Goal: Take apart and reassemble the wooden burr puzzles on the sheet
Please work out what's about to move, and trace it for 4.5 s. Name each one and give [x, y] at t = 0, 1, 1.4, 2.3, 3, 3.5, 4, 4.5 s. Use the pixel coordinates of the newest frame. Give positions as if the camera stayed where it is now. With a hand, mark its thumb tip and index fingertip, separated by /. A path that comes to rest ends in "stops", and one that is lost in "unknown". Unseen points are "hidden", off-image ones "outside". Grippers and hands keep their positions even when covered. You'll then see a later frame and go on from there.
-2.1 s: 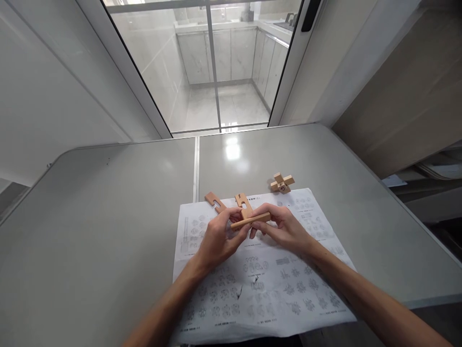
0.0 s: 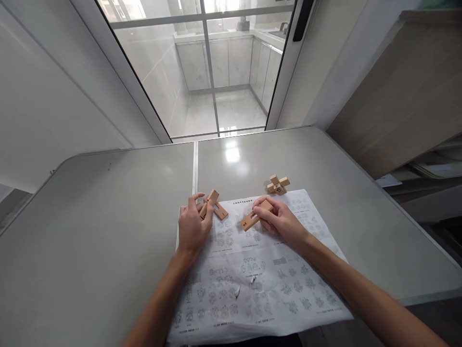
flat brown wooden piece with closed slot: [256, 216] [252, 220] [249, 228] [234, 209] [217, 213] [215, 212] stops
flat brown notched piece marked 3: [209, 204] [207, 218] [208, 217] [206, 218] [194, 227] [191, 224] stops
flat brown notched piece marked 1: [218, 209] [218, 209] [218, 209] [216, 213] [205, 218] stops
left hand: [211, 203]/[207, 197] [199, 198]/[197, 207] [200, 198]/[197, 206] [223, 229]/[218, 199] [186, 195]/[206, 193] [160, 195]/[178, 194] [174, 201]/[164, 220] [172, 204]/[159, 224]
right hand: [253, 207]/[256, 213] [250, 214]/[252, 216] [245, 226]/[247, 227] [230, 211]/[231, 205] [212, 216]/[211, 207] [210, 215]/[212, 208] [250, 195]/[241, 190] [280, 196]/[275, 180]

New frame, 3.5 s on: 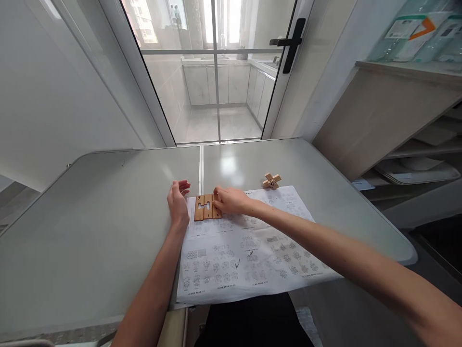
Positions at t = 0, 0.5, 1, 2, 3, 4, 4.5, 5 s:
light wooden burr bar with wide notch: [271, 181] [271, 180] [271, 179] [240, 194] [238, 219] [233, 213] stops
left hand: [175, 181]/[188, 184] [186, 187]/[178, 202] [186, 189]/[174, 204] [228, 208]/[219, 196] [244, 229]/[239, 204] [240, 223]/[235, 198] [241, 225]/[235, 196] [235, 215]/[231, 197]
right hand: [214, 202]/[216, 198] [248, 185]/[241, 182] [273, 189]/[269, 178] [247, 193]/[248, 192] [244, 220]/[245, 224] [243, 214]/[235, 209] [242, 208]/[238, 209] [237, 216]/[242, 220]

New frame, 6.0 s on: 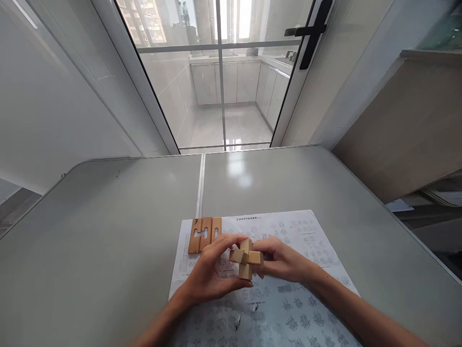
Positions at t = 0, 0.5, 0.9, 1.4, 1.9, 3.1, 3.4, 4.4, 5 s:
light wooden burr bar with wide notch: [245, 259] [252, 276] [250, 274] [252, 261] [250, 259] [247, 247] [247, 244] [230, 238] [235, 231]
left hand: [254, 289]/[249, 242] [261, 313]/[260, 254] [259, 307]/[259, 253] [261, 279]/[253, 240] [262, 281]/[251, 239] [254, 266]/[244, 232] [241, 249]/[243, 238] [229, 234]/[231, 236] [239, 242]/[239, 229]
right hand: [249, 271]/[257, 276] [254, 286]/[265, 292] [251, 282]/[265, 292] [248, 259]/[249, 261] [251, 261]/[249, 263] [249, 252]/[237, 252] [248, 253]/[240, 250] [250, 240]/[247, 238] [252, 241]/[250, 235]

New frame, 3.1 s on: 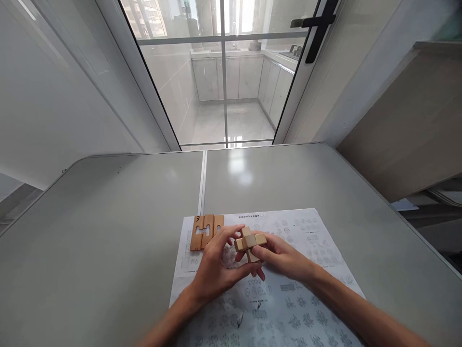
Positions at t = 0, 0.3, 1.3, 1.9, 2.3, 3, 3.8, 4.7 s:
light wooden burr bar with wide notch: [250, 245] [249, 242] [232, 235] [237, 229] [245, 233] [245, 240] [230, 241] [231, 240]
light wooden burr bar with narrow notch: hidden hidden [244, 233] [246, 232] [243, 239] [249, 244] [246, 232] [240, 240]
light wooden notched burr bar: hidden hidden hidden hidden hidden [256, 234] [258, 223] [246, 233]
left hand: [257, 264]/[246, 229] [243, 247]/[246, 236] [232, 232]/[233, 234] [242, 239]/[242, 226] [244, 247]/[241, 225] [243, 248]/[236, 230] [231, 239]/[231, 233] [241, 254]/[235, 231]
right hand: [252, 249]/[239, 250] [251, 251]/[243, 248] [253, 237]/[250, 236] [255, 238]/[253, 232] [252, 245]/[268, 253] [252, 259]/[274, 266] [259, 230]/[274, 240] [250, 243]/[255, 246]

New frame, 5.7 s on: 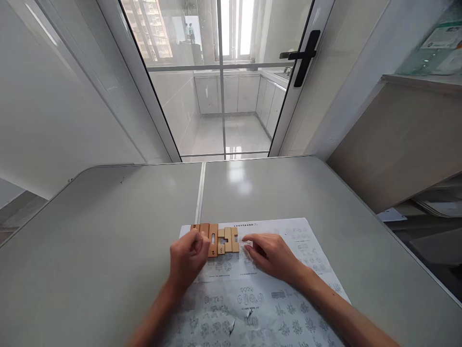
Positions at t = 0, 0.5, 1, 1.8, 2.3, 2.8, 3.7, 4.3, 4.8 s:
flat brown notched piece marked 3: [195, 227] [195, 227] [195, 227] [195, 227] [195, 227] [195, 227] [195, 227] [195, 227] [192, 245]
flat brown notched piece marked 1: [204, 230] [204, 230] [204, 230] [204, 230] [204, 230] [204, 230] [204, 230] [204, 230] [199, 243]
left hand: [202, 236]/[193, 254] [182, 223]/[169, 238] [183, 225]/[171, 237] [185, 225]/[173, 238] [185, 226]/[174, 240] [187, 226]/[177, 240] [188, 232]/[174, 245] [196, 232]/[190, 233] [215, 263]/[211, 222]
right hand: [248, 246]/[243, 244] [250, 245]/[261, 256] stops

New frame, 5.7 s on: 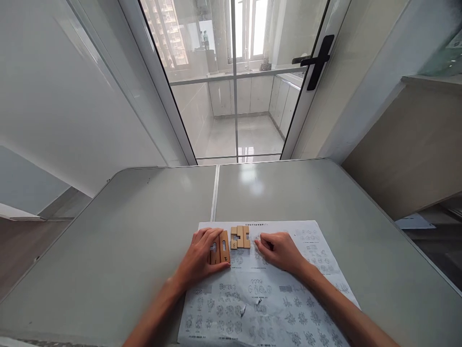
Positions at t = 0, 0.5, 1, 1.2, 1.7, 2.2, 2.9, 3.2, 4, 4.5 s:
flat brown wooden piece with closed slot: [224, 247] [240, 274] [252, 275] [252, 275] [252, 274] [252, 276] [252, 276] [251, 275] [255, 270] [248, 266]
flat brown notched piece marked 3: [213, 253] [221, 266] [231, 282] [231, 282] [229, 281] [225, 280] [217, 270] [219, 268] [231, 276] [239, 275]
flat brown notched piece marked 1: [218, 250] [232, 282] [242, 278] [242, 278] [242, 279] [238, 281] stops
left hand: [227, 264]/[225, 232] [243, 292]/[239, 254] [241, 305]/[232, 253] [238, 304]/[230, 257] [236, 298]/[232, 258] [222, 293]/[233, 261] [220, 271]/[219, 272] [217, 273]/[220, 275] [221, 277]/[229, 273] [224, 275]/[234, 271]
right hand: [258, 242]/[272, 250] [256, 257]/[269, 268] [256, 273]/[257, 279] [257, 273]/[258, 280] [259, 272]/[259, 280] [258, 272]/[259, 280] [256, 271]/[258, 280] [254, 270]/[256, 276] [251, 268]/[254, 283] [253, 273]/[244, 270]

